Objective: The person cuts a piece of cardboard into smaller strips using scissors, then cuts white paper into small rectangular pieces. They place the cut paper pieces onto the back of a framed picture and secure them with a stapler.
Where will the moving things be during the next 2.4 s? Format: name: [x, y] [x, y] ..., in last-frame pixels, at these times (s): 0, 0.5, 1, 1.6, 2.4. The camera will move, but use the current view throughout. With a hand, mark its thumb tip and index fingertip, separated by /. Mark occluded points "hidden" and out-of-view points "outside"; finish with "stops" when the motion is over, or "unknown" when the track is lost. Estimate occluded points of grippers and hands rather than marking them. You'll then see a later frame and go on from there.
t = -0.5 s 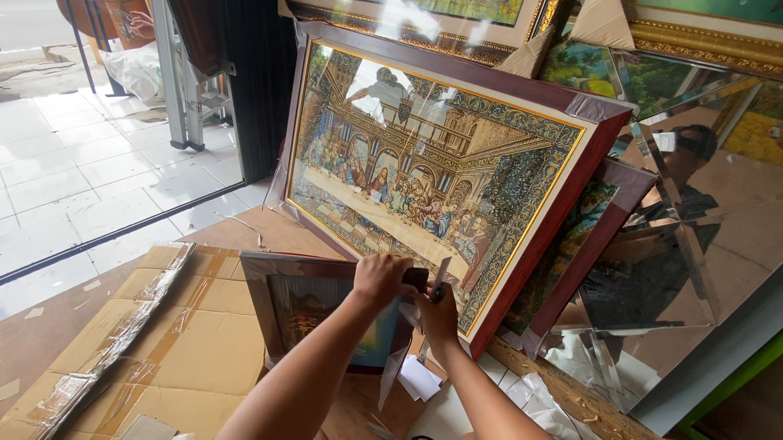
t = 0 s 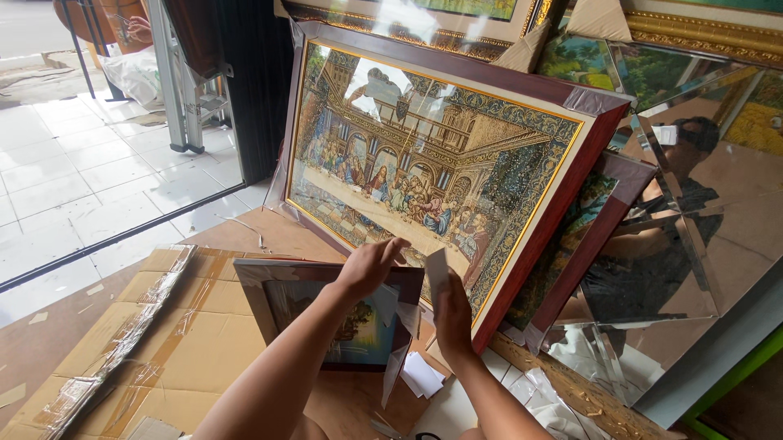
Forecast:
small white paper piece: [437, 271] [409, 277] [409, 273] [409, 270] [404, 285]
metal stapler: [435, 292] [434, 291] [434, 312] [424, 306] [445, 341]
left hand: [401, 237]/[408, 256] [416, 289]/[397, 277] [408, 280]/[395, 272] [410, 280]/[396, 272] [408, 292]/[394, 287]
right hand: [448, 278]/[444, 269] [417, 291]/[432, 283] [424, 303]/[422, 288] [416, 294]/[428, 273] [430, 315]/[435, 308]

